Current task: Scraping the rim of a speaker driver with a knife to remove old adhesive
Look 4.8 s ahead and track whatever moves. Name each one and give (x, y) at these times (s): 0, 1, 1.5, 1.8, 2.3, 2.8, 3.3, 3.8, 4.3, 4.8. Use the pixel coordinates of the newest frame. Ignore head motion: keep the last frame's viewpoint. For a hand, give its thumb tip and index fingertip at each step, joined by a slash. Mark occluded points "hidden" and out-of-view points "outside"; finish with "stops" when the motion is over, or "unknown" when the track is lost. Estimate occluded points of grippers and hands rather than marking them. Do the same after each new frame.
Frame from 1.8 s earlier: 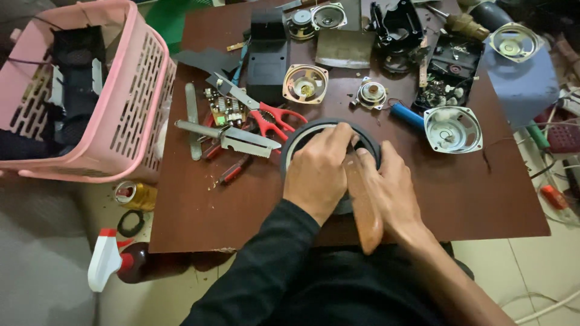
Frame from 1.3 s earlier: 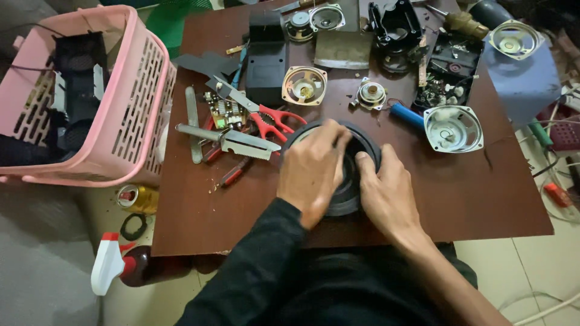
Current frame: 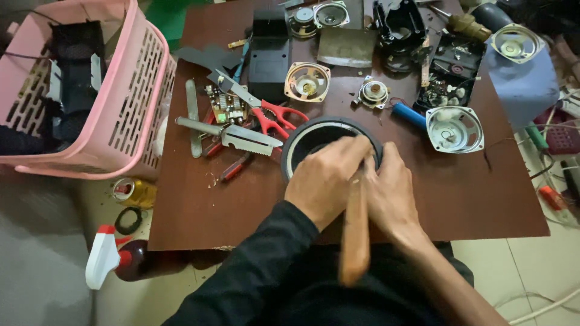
wooden-handled knife: (356, 210) (357, 202) (360, 191) (374, 195) (340, 161) (183, 154) (189, 168) (232, 230) (294, 245) (259, 175)
left hand: (366, 162)/(366, 155) (358, 157)/(363, 147) (339, 148)/(344, 136) (346, 146)/(354, 135) (315, 143)/(324, 128) (259, 127)/(260, 128) (253, 144)/(258, 149) (274, 171)/(275, 173) (276, 177)/(281, 174) (270, 149)/(278, 141)
right hand: (369, 154)/(377, 165) (368, 152)/(379, 164) (364, 151)/(377, 163) (364, 151)/(376, 164) (363, 153)/(374, 164) (367, 124)/(383, 113) (282, 185)/(275, 151) (283, 175)/(327, 113) (283, 167)/(325, 119) (293, 156)/(309, 113)

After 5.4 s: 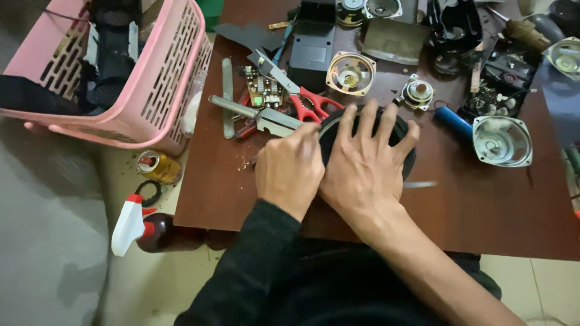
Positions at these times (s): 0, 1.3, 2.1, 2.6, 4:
large round black speaker driver: (367, 152) (374, 160) (370, 161) (368, 164) (361, 165)
wooden-handled knife: (306, 149) (274, 128) (290, 173) (298, 161) (304, 147)
silver metal tweezers: (416, 185) hidden hidden (413, 196) (402, 104)
left hand: (314, 136)/(320, 132) (343, 104)/(351, 102) (335, 125)/(341, 117) (319, 131)/(327, 126) (360, 123)/(356, 125)
right hand: (335, 154)/(356, 107) (387, 144)/(398, 115) (408, 197)/(412, 195) (418, 199)/(435, 203) (408, 137)/(405, 132)

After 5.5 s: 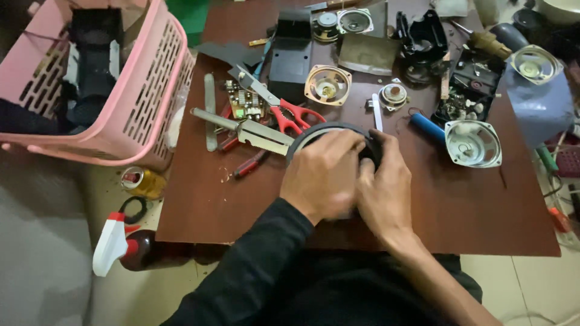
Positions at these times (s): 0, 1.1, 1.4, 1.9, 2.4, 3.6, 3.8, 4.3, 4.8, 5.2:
wooden-handled knife: (344, 177) (360, 213) (368, 218) (365, 211) (327, 190) (338, 200) (347, 194) (332, 192) (329, 223) (342, 147)
left hand: (362, 161)/(363, 147) (347, 159)/(355, 147) (355, 163)/(357, 150) (353, 155)/(357, 150) (346, 142)/(348, 141) (357, 161)/(360, 157) (349, 154)/(353, 143) (351, 142)/(352, 136) (336, 155)/(352, 155) (340, 152)/(339, 141)
right hand: (368, 160)/(371, 130) (367, 164)/(368, 131) (367, 164)/(367, 132) (367, 162)/(367, 130) (366, 163)/(367, 132) (367, 161)/(367, 131) (368, 161)/(369, 132) (369, 161)/(370, 131) (370, 149)/(372, 139) (378, 146)/(374, 158)

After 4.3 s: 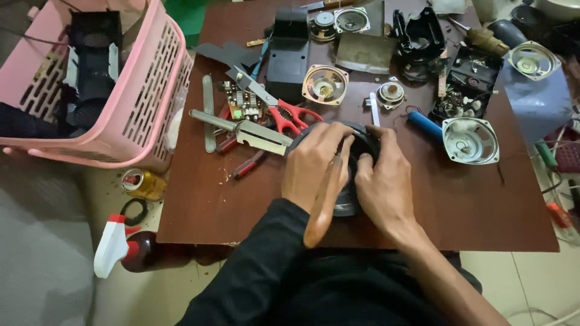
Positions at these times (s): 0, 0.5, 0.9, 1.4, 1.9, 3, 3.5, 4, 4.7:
wooden-handled knife: (330, 188) (327, 219) (339, 143) (263, 218) (282, 191) (284, 179) (273, 183) (283, 186) (282, 183)
left hand: (348, 137)/(349, 132) (333, 150)/(349, 150) (338, 148)/(336, 137) (338, 144)/(333, 144) (341, 141)/(339, 142) (354, 148)/(347, 148) (338, 137)/(332, 147) (353, 143)/(342, 154) (349, 143)/(343, 151)
right hand: (367, 156)/(367, 126) (368, 145)/(370, 135) (376, 142)/(372, 154) (376, 144)/(364, 159) (376, 144)/(369, 166) (375, 145)/(369, 166) (374, 145)/(367, 163) (372, 142)/(366, 163) (371, 141)/(368, 163)

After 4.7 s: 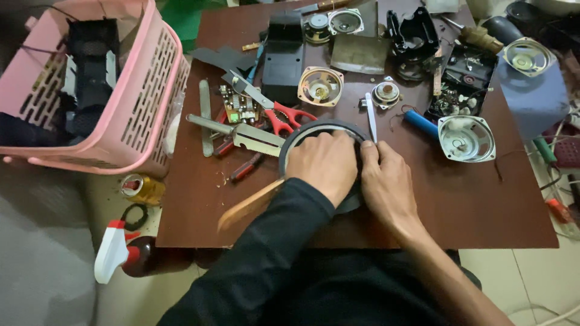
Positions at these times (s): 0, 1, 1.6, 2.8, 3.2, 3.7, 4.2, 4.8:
left hand: (343, 144)/(338, 152) (275, 150)/(279, 153) (294, 135)/(289, 144) (288, 146)/(286, 149) (291, 145)/(289, 148) stops
right hand: (366, 141)/(363, 163) (456, 152)/(469, 148) (399, 125)/(408, 128) (350, 131)/(353, 128) (350, 128)/(353, 125) (347, 132)/(344, 119) (346, 129)/(344, 122) (349, 127)/(351, 124)

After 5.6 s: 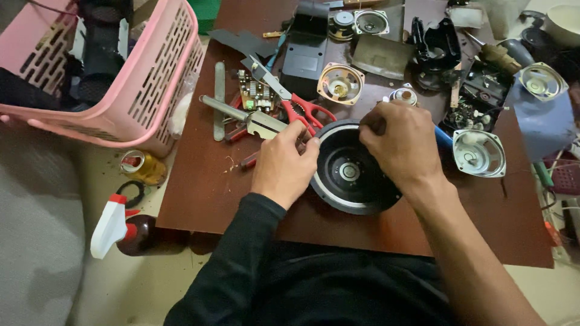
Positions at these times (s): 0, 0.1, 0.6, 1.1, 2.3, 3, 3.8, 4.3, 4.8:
large round black speaker driver: (356, 167) (356, 167) (357, 164) (358, 168) (358, 168) (349, 165) (382, 173) stops
wooden-handled knife: hidden hidden hidden hidden (286, 169) (302, 165) (324, 198) (339, 167) (295, 186)
left hand: (316, 141)/(312, 146) (316, 140)/(314, 147) (318, 140)/(313, 145) (320, 141)/(316, 145) (356, 140)/(352, 143) (376, 145)/(372, 147) (345, 136)/(349, 128) (375, 156)/(384, 137) (348, 149)/(349, 146)
right hand: (364, 126)/(367, 120) (370, 129)/(374, 124) (360, 125)/(361, 121) (365, 126)/(369, 123) (401, 143)/(408, 136) (395, 144)/(387, 166) (392, 129)/(404, 120) (403, 113)/(402, 146) (339, 168)/(402, 122)

